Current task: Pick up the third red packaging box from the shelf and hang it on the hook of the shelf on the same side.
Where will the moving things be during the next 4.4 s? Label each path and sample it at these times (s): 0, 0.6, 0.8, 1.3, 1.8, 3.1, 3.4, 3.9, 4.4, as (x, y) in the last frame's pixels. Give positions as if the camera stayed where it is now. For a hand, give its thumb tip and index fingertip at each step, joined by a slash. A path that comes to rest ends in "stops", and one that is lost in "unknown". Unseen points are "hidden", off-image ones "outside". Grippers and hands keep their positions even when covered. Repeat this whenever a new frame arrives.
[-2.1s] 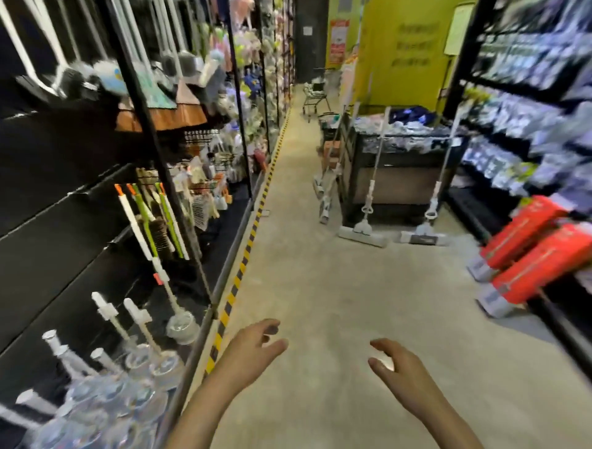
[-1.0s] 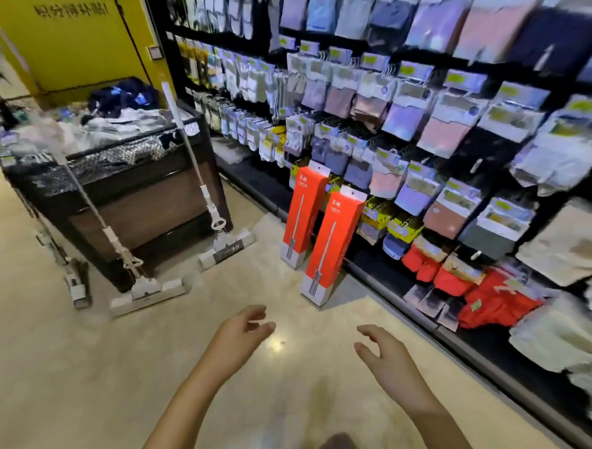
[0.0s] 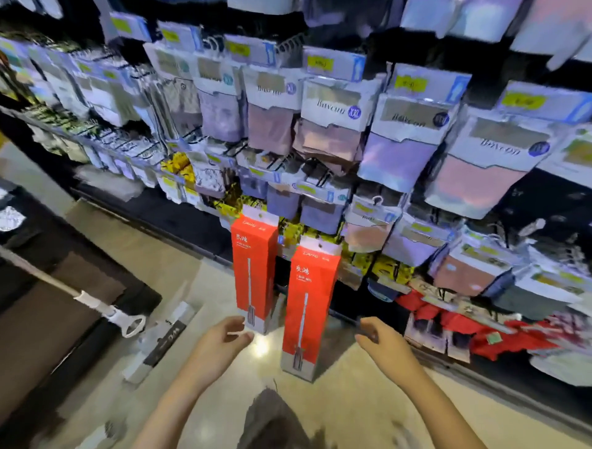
tall red mop box: (310, 308) (310, 308) (312, 303) (311, 307) (306, 319) outside outside hidden hidden
left hand: (251, 334)/(248, 319) (288, 268)/(284, 259) (300, 263)/(295, 252) (300, 271)/(301, 249) (287, 289)/(293, 264) outside unknown
right hand: (356, 335)/(358, 321) (323, 279)/(336, 269) (320, 274)/(325, 258) (314, 277)/(330, 257) (312, 296)/(327, 275) unknown

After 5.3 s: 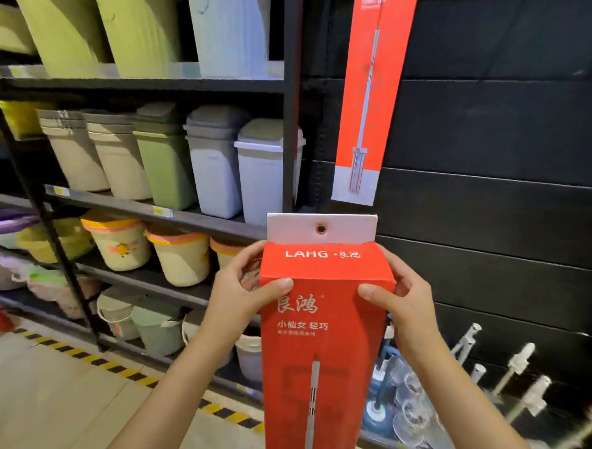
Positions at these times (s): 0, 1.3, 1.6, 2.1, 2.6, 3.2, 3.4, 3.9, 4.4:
tall red mop box: (321, 352) (379, 99) (378, 64) (377, 29) (378, 12) outside outside outside outside
left hand: (292, 286)/(277, 241) (366, 46)/(369, 44) (368, 13)/(369, 14) outside outside outside stops
right hand: (361, 293)/(366, 245) (407, 58)/(407, 47) (407, 24)/(405, 14) outside outside outside outside outside outside

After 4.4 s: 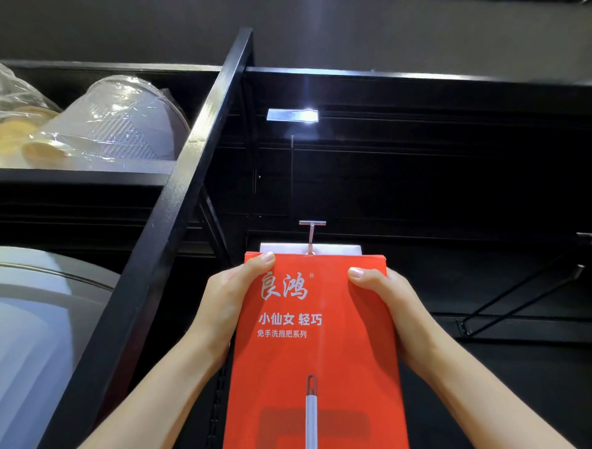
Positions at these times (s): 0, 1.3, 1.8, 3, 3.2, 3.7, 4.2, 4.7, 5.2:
tall red mop box: (314, 356) (311, 382) (308, 396) outside outside outside outside hidden hidden
left hand: (276, 262)/(292, 281) (281, 296)/(283, 313) (281, 302)/(285, 322) outside outside outside outside unknown
right hand: (353, 278)/(331, 276) (335, 310)/(333, 311) (332, 314)/(329, 321) outside outside outside outside unknown

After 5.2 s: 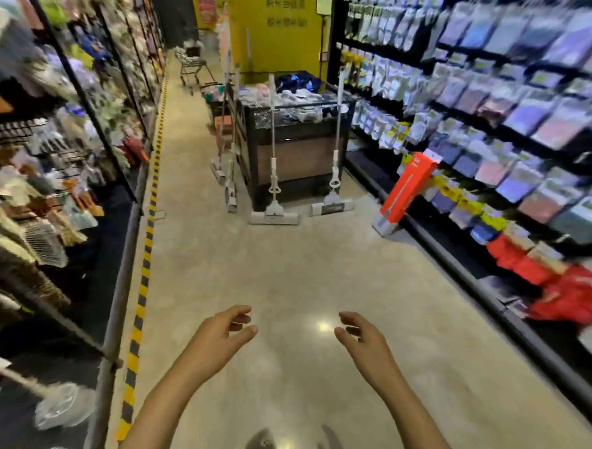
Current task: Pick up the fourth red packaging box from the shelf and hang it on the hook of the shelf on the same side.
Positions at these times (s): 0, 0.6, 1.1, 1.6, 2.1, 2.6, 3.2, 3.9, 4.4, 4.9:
tall red mop box: (406, 193) (406, 193) (406, 193) (406, 193) (406, 193) (406, 193) (413, 194) (409, 198) (418, 190) (427, 186)
left hand: (256, 328)/(254, 310) (356, 182)/(354, 179) (403, 143)/(400, 143) (387, 128)/(387, 127) (412, 119)/(413, 120) (403, 126)/(403, 128) (419, 150)/(422, 150) (413, 158)/(422, 156) (421, 143)/(435, 142) (435, 127)/(458, 123)
right hand: (336, 329)/(336, 313) (408, 200)/(409, 195) (435, 166)/(436, 164) (428, 143)/(429, 143) (430, 146)/(432, 148) (429, 144)/(431, 148) (429, 160)/(442, 168) (419, 165)/(431, 165) (422, 150)/(438, 150) (427, 134)/(448, 130)

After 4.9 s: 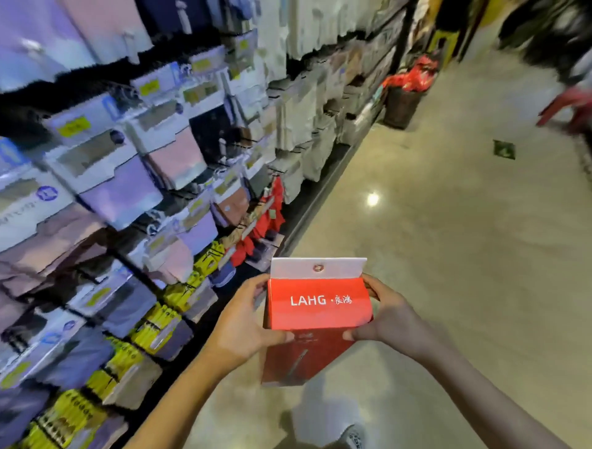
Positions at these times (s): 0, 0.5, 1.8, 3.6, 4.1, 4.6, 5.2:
tall red mop box: (311, 329) (468, 282) outside outside outside outside hidden
left hand: (291, 338)/(276, 277) (542, 260)/(518, 202) outside outside outside outside unknown
right hand: (350, 339)/(345, 283) (584, 290)/outside outside outside outside unknown

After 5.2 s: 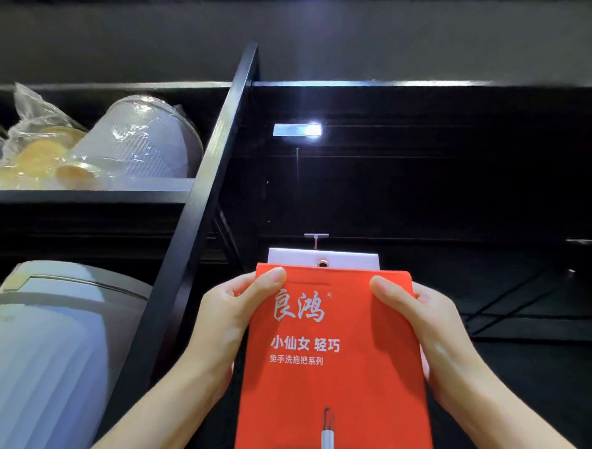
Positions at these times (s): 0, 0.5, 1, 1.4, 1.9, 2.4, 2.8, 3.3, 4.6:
tall red mop box: (333, 361) (325, 328) (326, 326) (324, 335) (320, 363) (319, 398) (319, 429) outside outside
left hand: (290, 280)/(295, 288) (291, 271)/(296, 283) (291, 269)/(295, 282) (294, 282)/(297, 298) (287, 287)/(297, 305) (285, 288)/(296, 309) (296, 335)/(296, 331) (294, 375)/(295, 363) outside
right hand: (368, 293)/(357, 294) (352, 280)/(345, 290) (355, 276)/(341, 284) (350, 285)/(337, 297) (349, 289)/(336, 304) (348, 291)/(334, 310) (355, 335)/(337, 333) (351, 406)/(342, 368) outside

